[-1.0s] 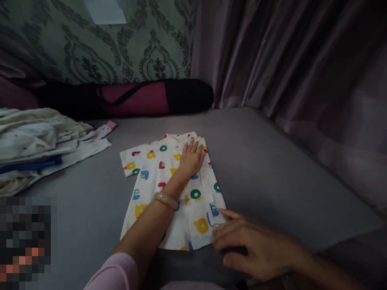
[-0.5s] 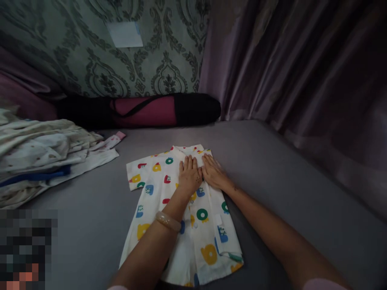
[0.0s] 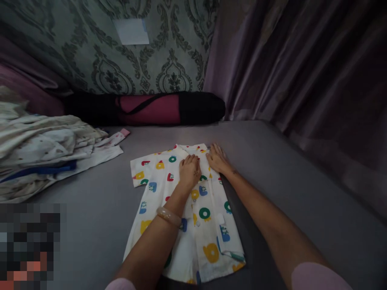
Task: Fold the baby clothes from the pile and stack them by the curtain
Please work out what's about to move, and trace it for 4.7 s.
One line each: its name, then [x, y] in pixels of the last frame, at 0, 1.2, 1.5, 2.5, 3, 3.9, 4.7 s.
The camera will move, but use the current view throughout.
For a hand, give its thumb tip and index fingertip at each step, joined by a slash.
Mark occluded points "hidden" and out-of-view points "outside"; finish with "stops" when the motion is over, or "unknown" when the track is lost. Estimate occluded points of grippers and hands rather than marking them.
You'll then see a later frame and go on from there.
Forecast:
white baby shirt with colorful letters: [186, 209] [186, 209] [186, 209] [181, 200] [186, 206] stops
left hand: [198, 163]/[198, 158] [196, 168]/[196, 164] [198, 165]/[198, 163] [196, 280]/[194, 283] [150, 252]/[154, 242] [130, 242]/[125, 253] [139, 253]/[139, 257]
right hand: [207, 155]/[210, 147] [202, 289]/[191, 257] [206, 278]/[194, 275] [205, 268]/[201, 269] [187, 208]/[182, 211] [146, 190]/[149, 177] [144, 164]/[143, 165]

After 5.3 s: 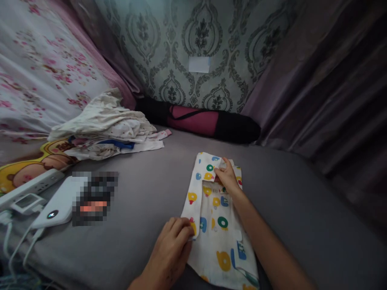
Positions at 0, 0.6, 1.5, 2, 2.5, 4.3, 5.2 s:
left hand: [187, 238]/[195, 238] [190, 239]/[195, 239] [197, 234]/[198, 220] [196, 235]/[202, 217] [195, 240]/[203, 222] [184, 242]/[191, 236] [199, 225]/[201, 222]
right hand: [215, 169]/[222, 158] [219, 174]/[217, 171] [202, 157]/[200, 159] [201, 156]/[198, 158] [201, 157]/[198, 157] [209, 251]/[196, 249] [220, 286]/[205, 278]

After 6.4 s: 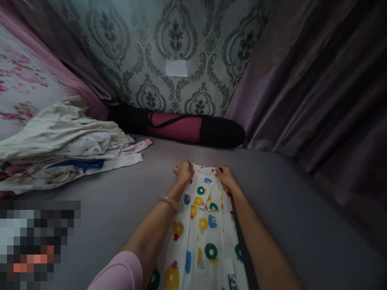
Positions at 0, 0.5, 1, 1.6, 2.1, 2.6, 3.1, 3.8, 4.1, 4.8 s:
white baby shirt with colorful letters: [202, 226] [201, 229] [201, 235] stops
left hand: [190, 165]/[190, 166] [188, 162]/[188, 165] [184, 192]/[184, 181] [186, 193]/[186, 186] [185, 234]/[190, 213] outside/[183, 258] outside/[174, 249] outside outside [147, 274]/[170, 266]
right hand: [216, 169]/[215, 170] [216, 168]/[216, 165] [187, 176]/[188, 166] [210, 176]/[216, 168] [198, 203]/[195, 188] [190, 259]/[183, 230] [214, 278]/[213, 238] outside outside outside/[237, 287]

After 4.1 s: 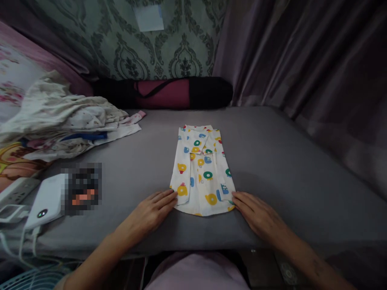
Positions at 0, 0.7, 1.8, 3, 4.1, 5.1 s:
white baby shirt with colorful letters: [201, 169] [202, 169] [202, 153] stops
left hand: [167, 212]/[179, 203] [167, 190]/[181, 185] unknown
right hand: [244, 211]/[231, 202] [241, 192]/[228, 187] [229, 171]/[223, 171] [209, 169]/[204, 156] [187, 172]/[180, 160] [229, 180]/[222, 174]

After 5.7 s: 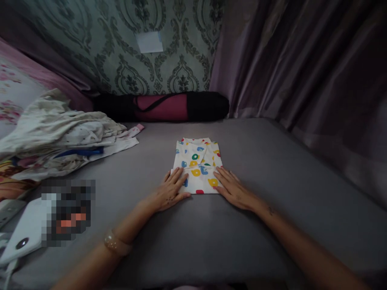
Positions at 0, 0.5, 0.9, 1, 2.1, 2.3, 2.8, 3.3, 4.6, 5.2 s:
left hand: [188, 195]/[189, 176] [177, 194]/[182, 191] [179, 184]/[181, 174] [178, 185]/[181, 173] [173, 180]/[177, 178] [177, 167]/[178, 167] [177, 159]/[179, 163] [175, 157]/[177, 162] [181, 164]/[181, 157] [171, 162]/[176, 157]
right hand: [218, 189]/[213, 174] [232, 193]/[222, 191] [227, 185]/[224, 173] [227, 184]/[222, 171] [228, 184]/[222, 178] [224, 165]/[221, 165] [221, 157]/[221, 160] [222, 159]/[223, 156] [212, 157]/[217, 151] [196, 159]/[200, 150]

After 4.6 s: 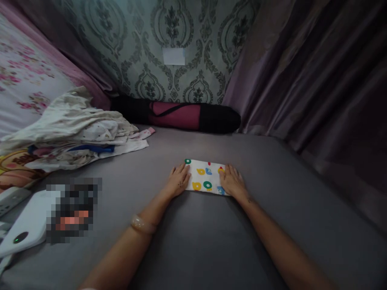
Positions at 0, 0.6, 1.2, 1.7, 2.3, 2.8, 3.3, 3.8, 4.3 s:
white baby shirt with colorful letters: [206, 176] [206, 176] [206, 176] [206, 176] [210, 177] [212, 176] [218, 156] [210, 171] [207, 171]
left hand: [189, 174]/[189, 166] [180, 170]/[185, 165] [175, 169]/[180, 163] [182, 168]/[182, 169] [187, 167]/[182, 171] [191, 166]/[188, 167] [187, 157]/[189, 154] [178, 168]/[185, 171] [183, 166]/[188, 167]
right hand: [221, 171]/[226, 165] [206, 171]/[209, 161] [182, 173]/[184, 163] [193, 172]/[189, 168] [233, 168]/[234, 172] [223, 171]/[223, 170] [238, 162]/[235, 161] [227, 161]/[224, 152] [203, 171]/[206, 159]

